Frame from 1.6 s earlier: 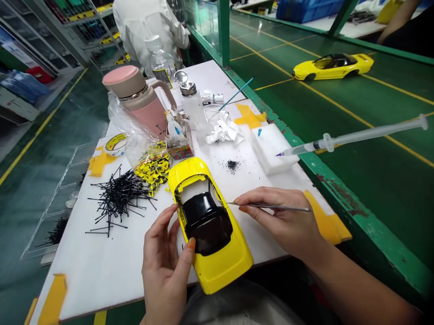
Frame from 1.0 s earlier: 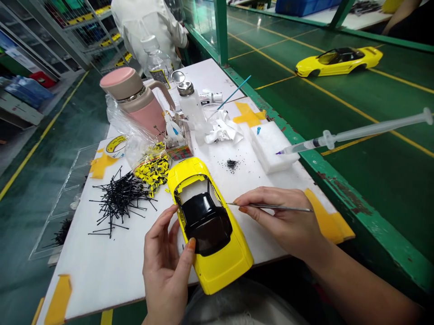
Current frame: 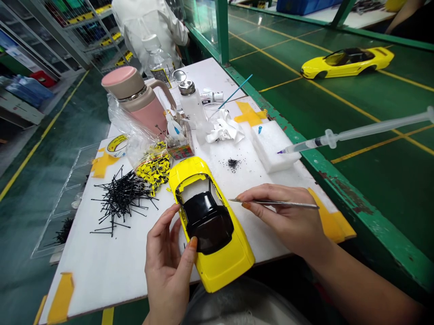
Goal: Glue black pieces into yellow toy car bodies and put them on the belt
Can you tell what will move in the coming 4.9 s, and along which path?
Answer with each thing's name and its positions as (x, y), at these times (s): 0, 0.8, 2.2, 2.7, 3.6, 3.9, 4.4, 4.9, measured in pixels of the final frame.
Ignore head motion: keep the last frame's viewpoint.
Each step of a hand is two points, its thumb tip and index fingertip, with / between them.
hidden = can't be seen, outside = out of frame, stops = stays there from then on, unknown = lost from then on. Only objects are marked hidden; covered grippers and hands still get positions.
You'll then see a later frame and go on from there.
metal tweezers: (277, 203) (276, 212) (272, 232) (273, 234) (267, 207) (252, 216) (252, 209) (255, 219)
right hand: (246, 199)/(240, 201) (244, 200)/(237, 200) (239, 217)/(234, 215) (239, 220)/(235, 215) (253, 205)/(239, 203) (245, 211)/(229, 205) (242, 206)/(227, 203) (245, 212)/(229, 207)

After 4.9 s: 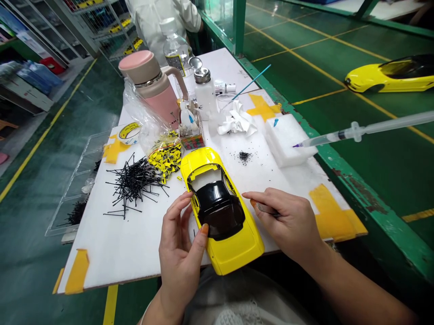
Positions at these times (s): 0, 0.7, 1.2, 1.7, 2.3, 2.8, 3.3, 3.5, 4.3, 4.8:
metal tweezers: (267, 209) (261, 215) (323, 179) (259, 86) (216, 24) outside hidden hidden hidden hidden
crumpled white tissue: (237, 121) (237, 121) (237, 121) (233, 119) (236, 80) (218, 88) outside (315, 113) (254, 200) (247, 197)
left hand: (204, 224)/(190, 200) (203, 223)/(189, 200) (204, 224)/(188, 201) (199, 229)/(187, 208) (199, 230)/(191, 211) (200, 229)/(194, 213) (198, 229)/(191, 211) (200, 230)/(190, 211) (204, 228)/(194, 208) (204, 230)/(194, 210)
right hand: (257, 202)/(241, 197) (258, 204)/(240, 198) (272, 169)/(278, 179) (233, 103)/(240, 98) (207, 38)/(217, 45) (199, 74)/(203, 71) outside (329, 76)/(317, 90) (270, 209)/(250, 206) (265, 208)/(246, 206)

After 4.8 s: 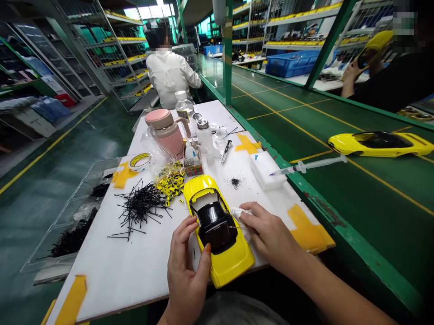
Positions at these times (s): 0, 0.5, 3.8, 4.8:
metal tweezers: hidden (248, 132) (248, 293) (334, 200)
crumpled white tissue: (239, 215) (248, 155) (233, 158) (233, 158)
right hand: (254, 224)/(239, 223) (244, 147)/(244, 135) outside/(179, 265) (331, 171)/(298, 188)

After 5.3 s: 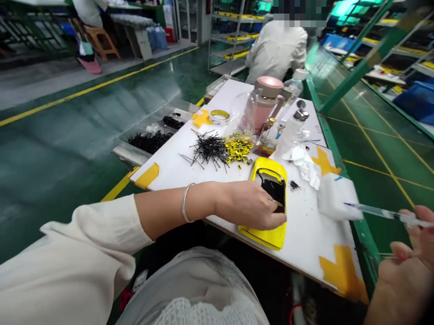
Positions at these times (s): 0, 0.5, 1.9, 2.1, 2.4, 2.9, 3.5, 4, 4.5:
metal tweezers: outside (419, 228) hidden (398, 222) (392, 215) (368, 210) (405, 237) (345, 274) (310, 249)
glue syringe: (397, 217) (397, 217) (397, 217) (397, 217) (397, 217) (416, 203) outside (401, 267) (355, 251)

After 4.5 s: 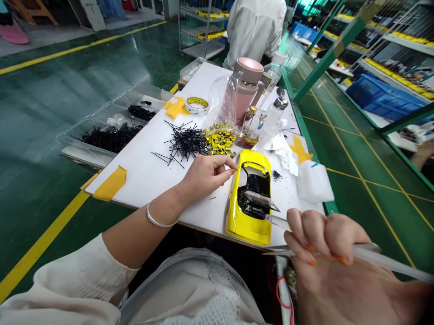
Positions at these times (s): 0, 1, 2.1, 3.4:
metal tweezers: (305, 252) (285, 242) (311, 252) (365, 227)
glue syringe: (346, 246) (313, 235) (351, 242) outside
right hand: outside/(341, 264) (374, 240)/(315, 251) (433, 254)/(359, 261) outside/(416, 227)

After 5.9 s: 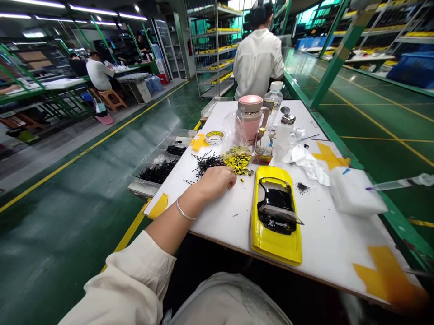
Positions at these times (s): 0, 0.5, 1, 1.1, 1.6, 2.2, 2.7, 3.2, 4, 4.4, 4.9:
metal tweezers: hidden hidden (369, 291) (331, 288) (341, 281) (328, 252) (318, 250) (315, 248) (319, 269) (354, 261) (413, 247)
small black and yellow piece: hidden hidden hidden (284, 253) (292, 253) (299, 225) (297, 224) (298, 223) (298, 228) hidden hidden
left hand: (230, 184)/(230, 187) (229, 181)/(232, 186) (262, 221)/(265, 225) (275, 249)/(280, 253) (268, 248)/(276, 252) (255, 213)/(247, 194) (258, 216)/(250, 190) (267, 218)/(258, 189) (266, 220)/(257, 188) (266, 220)/(256, 188) (263, 212)/(255, 188)

